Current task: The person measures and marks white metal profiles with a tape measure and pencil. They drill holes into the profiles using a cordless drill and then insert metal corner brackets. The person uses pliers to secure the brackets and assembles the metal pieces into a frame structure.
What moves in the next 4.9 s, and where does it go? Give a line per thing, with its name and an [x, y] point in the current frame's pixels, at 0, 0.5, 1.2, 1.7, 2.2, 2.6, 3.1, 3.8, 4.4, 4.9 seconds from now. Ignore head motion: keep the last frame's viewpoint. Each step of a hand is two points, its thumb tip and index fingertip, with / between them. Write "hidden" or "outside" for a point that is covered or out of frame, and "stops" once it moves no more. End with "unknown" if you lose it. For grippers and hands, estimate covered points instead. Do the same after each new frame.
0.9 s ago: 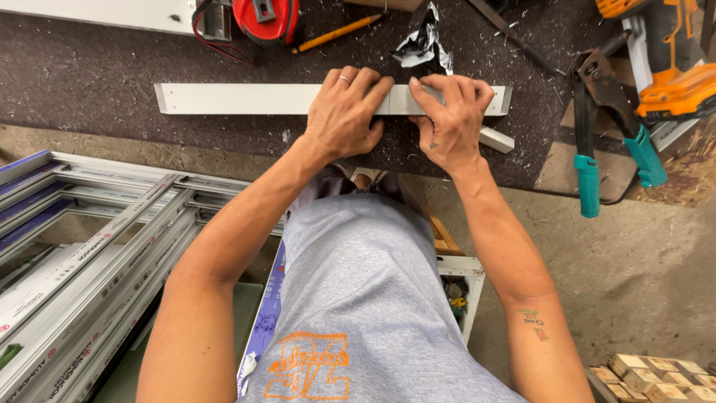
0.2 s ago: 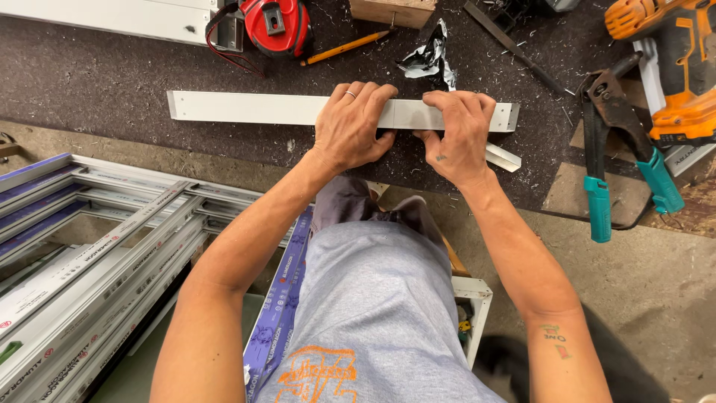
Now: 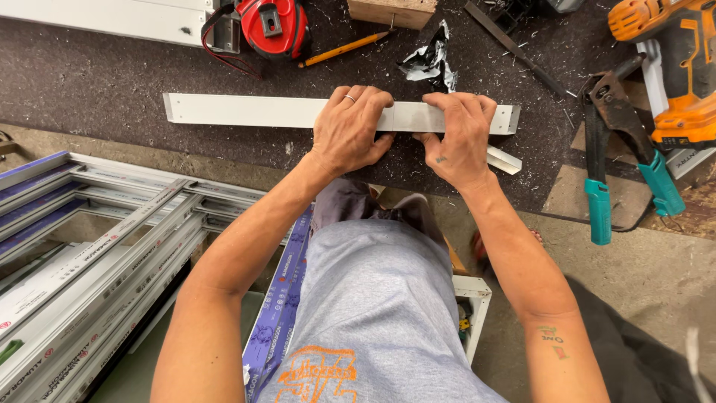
long white metal profile: [280, 112] [278, 114] [278, 117] [276, 113] [278, 114] [278, 113] [277, 113] [272, 105] [272, 98] [276, 98]
short white metal profile: [456, 118] [457, 120] [458, 122] [458, 118] [467, 119] [461, 115] [460, 118] [454, 122] [450, 134] [451, 135]
left hand: [388, 133]/[387, 100] [392, 136]/[390, 98] [386, 141]/[393, 99] [387, 133]/[382, 107] [379, 134]/[378, 106] [386, 134]/[381, 105] [386, 133]/[379, 113] [382, 129]/[378, 105] [379, 122]/[370, 108] [380, 123]/[370, 114]
right hand: [420, 129]/[427, 100] [418, 130]/[431, 107] [416, 133]/[431, 113] [417, 132]/[428, 106] [427, 135]/[430, 111] [421, 132]/[423, 106] [422, 133]/[423, 111] [416, 128]/[433, 113] [420, 137]/[431, 122] [421, 139]/[430, 123]

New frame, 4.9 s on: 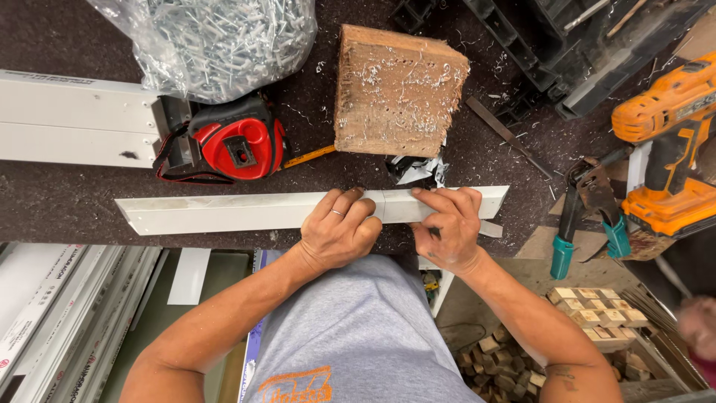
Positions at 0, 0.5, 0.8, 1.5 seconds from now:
long white metal profile: [254, 212] [254, 231] [261, 237] [272, 284]
short white metal profile: [444, 204] [443, 204] [457, 198] [499, 174]
left hand: [374, 217]/[365, 220] [380, 224]/[376, 219] [379, 233]/[382, 207] [367, 280]/[378, 252]
right hand: [415, 217]/[428, 220] [414, 218]/[432, 221] [428, 222]/[439, 208] [480, 241]/[503, 227]

